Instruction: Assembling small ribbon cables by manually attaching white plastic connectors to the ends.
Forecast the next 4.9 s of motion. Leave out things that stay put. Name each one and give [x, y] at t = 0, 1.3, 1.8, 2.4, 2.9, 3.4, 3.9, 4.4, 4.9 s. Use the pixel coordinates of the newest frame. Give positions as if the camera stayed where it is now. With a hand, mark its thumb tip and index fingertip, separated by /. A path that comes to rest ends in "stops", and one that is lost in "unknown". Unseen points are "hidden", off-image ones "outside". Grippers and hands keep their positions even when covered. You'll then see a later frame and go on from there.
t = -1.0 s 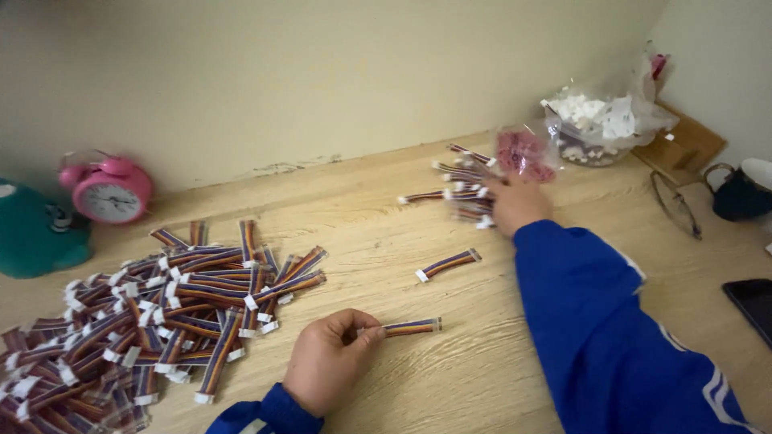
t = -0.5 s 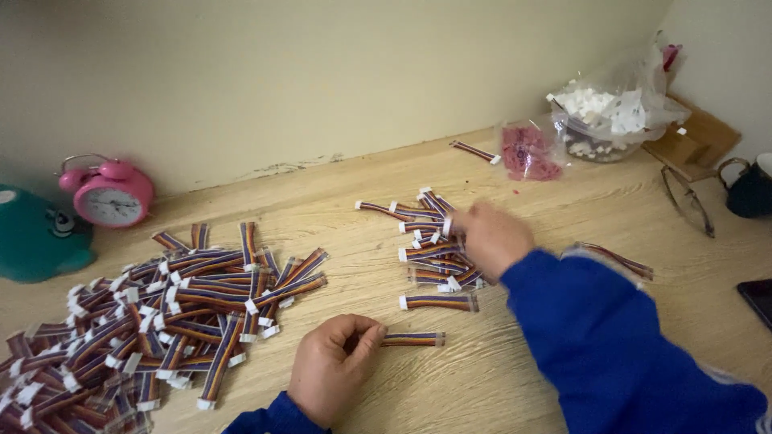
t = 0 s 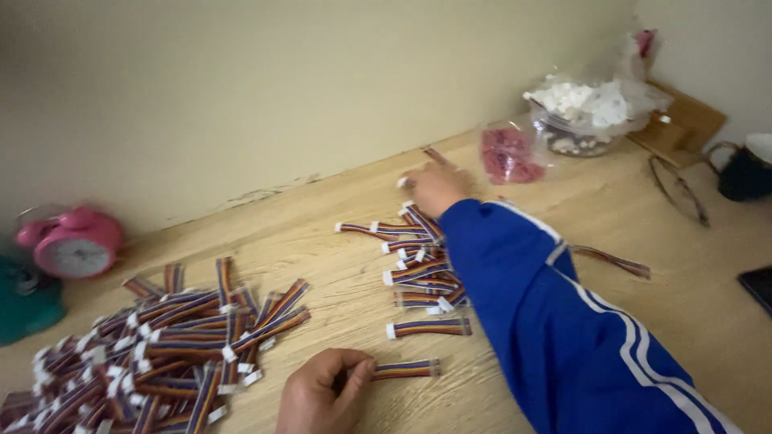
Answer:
clear plastic bag of pink pieces: [511, 153] [511, 153] [506, 161] [508, 164] [512, 171] [540, 199] [450, 349] [411, 340] [401, 337]
small bunch of ribbon cables: [419, 265] [419, 265] [419, 265] [419, 265] [453, 321] [447, 299] outside stops
striped ribbon cable with white connector: [403, 370] [398, 380] [412, 394] [411, 389] [430, 388] hidden hidden hidden hidden
striped ribbon cable with white connector: [439, 160] [424, 221] stops
striped ribbon cable with white connector: [410, 186] [550, 132] [540, 157] [548, 148] [550, 160] [583, 171] [495, 301] [473, 314] [477, 327]
left hand: [368, 366]/[369, 366] [367, 364]/[368, 360] [408, 398]/[397, 368] [398, 385]/[391, 364] [448, 412]/[451, 364] [457, 352]/[444, 305] [371, 346]/[403, 333] [362, 344]/[368, 319] [354, 350]/[351, 317]
right hand: [422, 189]/[402, 197] [526, 134]/[538, 129] [520, 162]/[538, 178] [519, 150]/[547, 164] [522, 162]/[548, 181] [560, 171]/[572, 179] [473, 312]/[478, 317] [453, 325]/[449, 316] [440, 327]/[440, 311]

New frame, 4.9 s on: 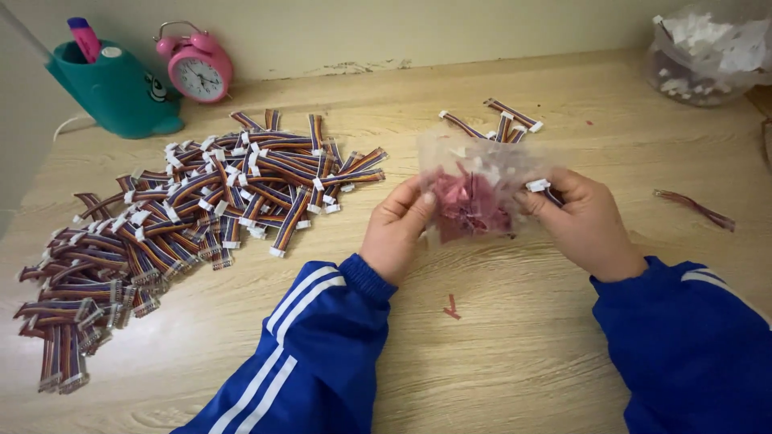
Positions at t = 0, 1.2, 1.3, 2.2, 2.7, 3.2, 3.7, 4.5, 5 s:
striped ribbon cable with white connector: [550, 195] [545, 200] [543, 202] [535, 212] [542, 210] [541, 210] [543, 213] [548, 203] [541, 220]
left hand: [432, 193]/[434, 168] [448, 212]/[453, 199] [437, 213]/[449, 198] [451, 213]/[456, 197] [441, 254]/[459, 209] [434, 229]/[450, 214] [463, 222]/[464, 209] [440, 220]/[443, 189] [438, 211]/[438, 193]
right hand: [515, 190]/[518, 177] [504, 189]/[509, 178] [503, 193]/[507, 181] [495, 201]/[493, 194] [505, 197]/[502, 188] [503, 198]/[498, 193] [503, 200]/[500, 196] [509, 188]/[506, 199] [505, 190]/[505, 203]

